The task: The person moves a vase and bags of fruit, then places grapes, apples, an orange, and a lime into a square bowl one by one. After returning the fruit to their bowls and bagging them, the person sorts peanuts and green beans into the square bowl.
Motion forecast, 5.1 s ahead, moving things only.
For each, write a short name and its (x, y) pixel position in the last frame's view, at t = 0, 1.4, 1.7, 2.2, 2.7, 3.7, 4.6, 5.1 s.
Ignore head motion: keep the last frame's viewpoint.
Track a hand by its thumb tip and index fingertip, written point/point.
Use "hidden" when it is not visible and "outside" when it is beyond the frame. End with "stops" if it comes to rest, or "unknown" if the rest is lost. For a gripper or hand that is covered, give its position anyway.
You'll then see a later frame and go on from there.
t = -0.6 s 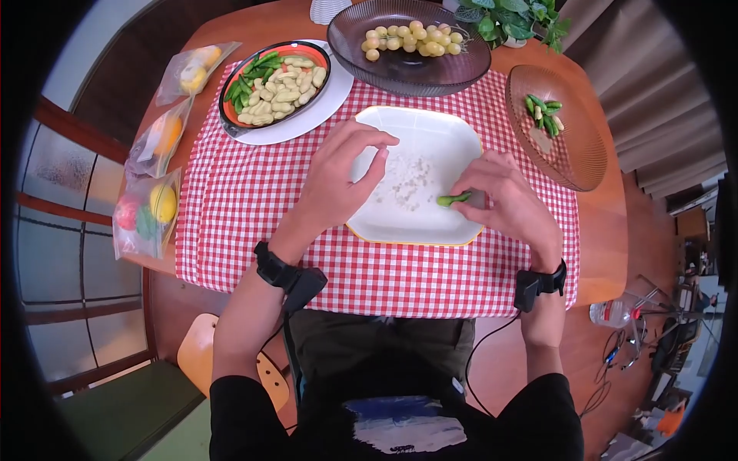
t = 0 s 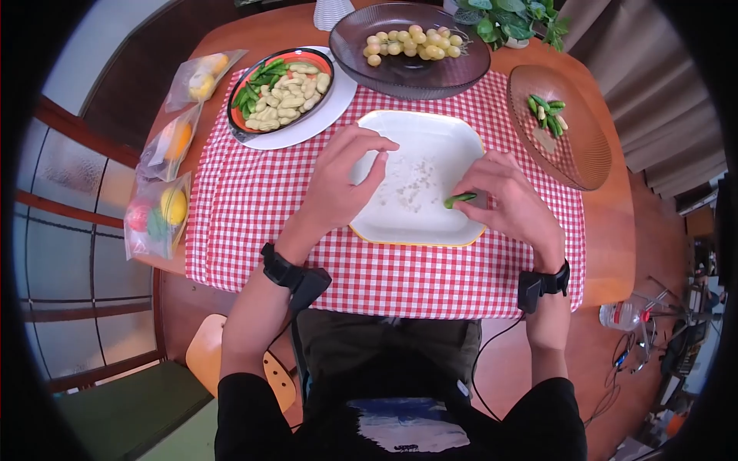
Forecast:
green bean pod: (459, 199) (254, 102) hidden hidden hidden hidden hidden hidden
green bean pod: hidden hidden hidden hidden hidden (458, 188) (448, 204) (450, 205)
left hand: (381, 158)/(390, 148) (278, 96)/(270, 86) (247, 78)/(239, 74) (342, 122)/(339, 106) (378, 166)/(384, 144) (375, 163)/(384, 144) (373, 164)/(382, 145) (370, 161)/(376, 144)
right hand: (462, 210)/(459, 194) (474, 165)/(480, 150) (471, 167)/(477, 152) (501, 151)/(506, 141) (557, 119)/(565, 114) (478, 184)/(465, 173) (455, 217)/(451, 200) (457, 214)/(452, 199)

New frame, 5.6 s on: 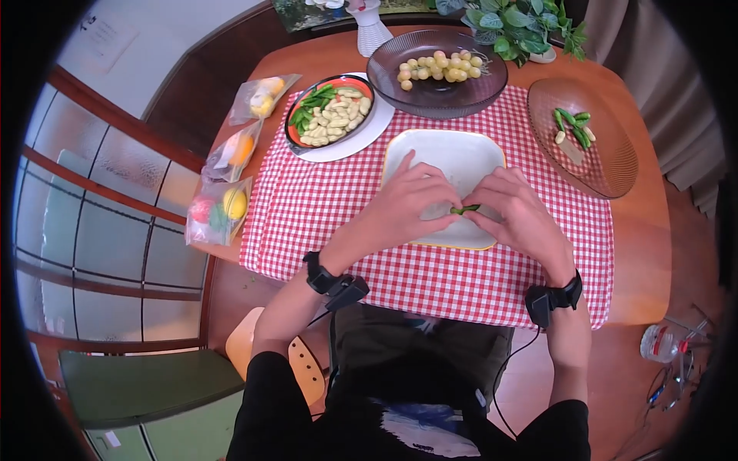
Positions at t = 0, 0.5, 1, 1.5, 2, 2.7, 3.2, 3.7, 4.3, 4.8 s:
green bean pod: (465, 210) (460, 210) (309, 99) hidden hidden hidden hidden hidden hidden hidden
green bean pod: hidden hidden hidden hidden hidden hidden (538, 114) (471, 199) (473, 203) (475, 194)
left hand: (447, 216)/(453, 202) (442, 211)/(447, 199) (321, 99)/(316, 91) (332, 95)/(330, 86) (406, 167)/(408, 154) (411, 173)/(415, 160) stops
right hand: (473, 221)/(471, 206) (476, 192)/(481, 176) (482, 183)/(487, 168) (481, 185)/(487, 171) (554, 142)/(561, 137) (575, 121)/(572, 112) (541, 130)/(535, 113) (484, 208)/(476, 195) (485, 212)/(480, 199) (488, 208)/(471, 189)

